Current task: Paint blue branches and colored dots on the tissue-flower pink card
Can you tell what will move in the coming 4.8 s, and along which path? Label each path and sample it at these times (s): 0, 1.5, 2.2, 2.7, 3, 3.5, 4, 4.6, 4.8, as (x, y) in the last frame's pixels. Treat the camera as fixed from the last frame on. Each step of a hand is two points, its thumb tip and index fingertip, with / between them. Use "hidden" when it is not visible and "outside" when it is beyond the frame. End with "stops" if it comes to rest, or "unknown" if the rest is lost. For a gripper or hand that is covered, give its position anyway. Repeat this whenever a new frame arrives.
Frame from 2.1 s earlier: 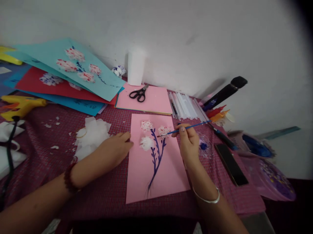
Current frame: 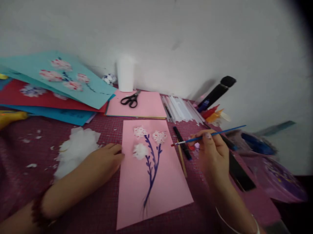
thin blue paintbrush: (208, 135) (162, 133) (170, 133) (163, 136) (163, 138) (163, 138) (163, 140) (157, 142) (156, 141)
left hand: (116, 160)/(117, 166) (111, 162)/(122, 160) (110, 162)/(121, 163) (111, 163)/(120, 163) (110, 162)/(120, 162) (112, 162)/(121, 162) (113, 162)/(122, 160) stops
right hand: (203, 134)/(195, 138) (157, 134)/(153, 137) (162, 133)/(157, 138) (159, 136)/(156, 142) (159, 138)/(156, 143) (158, 138)/(156, 146) (156, 140)/(154, 147) (148, 143)/(150, 150) (148, 142)/(149, 148)

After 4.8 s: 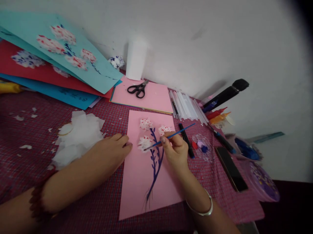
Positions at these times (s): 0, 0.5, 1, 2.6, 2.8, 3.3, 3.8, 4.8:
thin blue paintbrush: (169, 136) (165, 139) (166, 137) (222, 146) (219, 140) (174, 139) (183, 139) (177, 142)
right hand: (160, 137)/(160, 142) (158, 139)/(156, 142) (160, 137)/(156, 138) (223, 143)/(218, 144) (218, 137)/(211, 139) (167, 139)/(162, 140) (176, 138)/(169, 139) (170, 142)/(164, 143)

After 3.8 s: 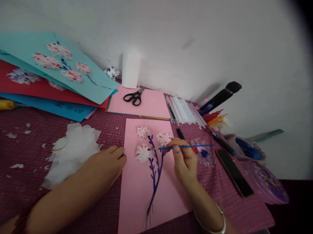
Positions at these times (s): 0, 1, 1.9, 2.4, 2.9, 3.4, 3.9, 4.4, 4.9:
thin blue paintbrush: (180, 147) (174, 150) (174, 148) (171, 154) (168, 151) (181, 149) (175, 149) (173, 149) (171, 149)
left hand: (113, 165)/(123, 166) (114, 164)/(126, 162) stops
right hand: (173, 146)/(167, 147) (168, 151)/(161, 152) (169, 148)/(163, 150) (164, 154)/(157, 156) (161, 151)/(156, 152) (176, 149)/(169, 150) (174, 150)/(168, 150) (168, 150)/(163, 151) (168, 148)/(165, 153)

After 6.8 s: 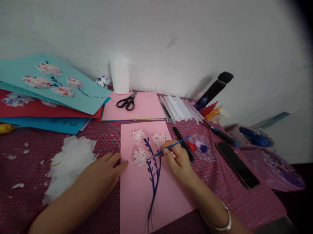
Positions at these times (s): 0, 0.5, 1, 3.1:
thin blue paintbrush: (169, 148) (169, 147) (171, 149) (232, 174)
left hand: (110, 170)/(126, 166) (107, 170)/(120, 168) (111, 170)/(119, 172) (99, 212)/(98, 201)
right hand: (164, 149)/(160, 152) (166, 149)/(161, 150) (163, 151)/(159, 151) (232, 176)/(221, 170)

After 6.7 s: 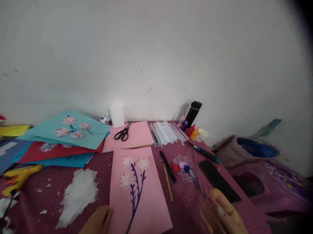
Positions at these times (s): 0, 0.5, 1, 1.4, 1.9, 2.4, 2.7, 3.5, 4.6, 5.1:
black patterned brush pen with translucent end: (154, 136) (154, 136) (155, 136) (161, 157) (161, 195) (171, 219) (197, 213) (170, 220) hidden hidden
translucent pen cap: hidden hidden hidden (144, 153) (135, 222) outside outside outside hidden hidden

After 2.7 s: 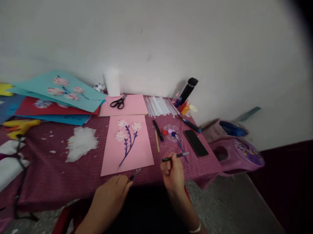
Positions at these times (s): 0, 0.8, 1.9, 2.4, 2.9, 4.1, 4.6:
black patterned brush pen with translucent end: (175, 157) (156, 159) hidden hidden (155, 165) (152, 146) (152, 146)
translucent pen cap: (135, 174) (136, 176) hidden hidden (136, 181) (140, 170) (139, 169)
left hand: (127, 179)/(125, 186) (133, 178)/(131, 185) (134, 169)/(137, 165) unknown
right hand: (170, 151)/(165, 157) (155, 156)/(150, 162) (141, 166)/(140, 165) unknown

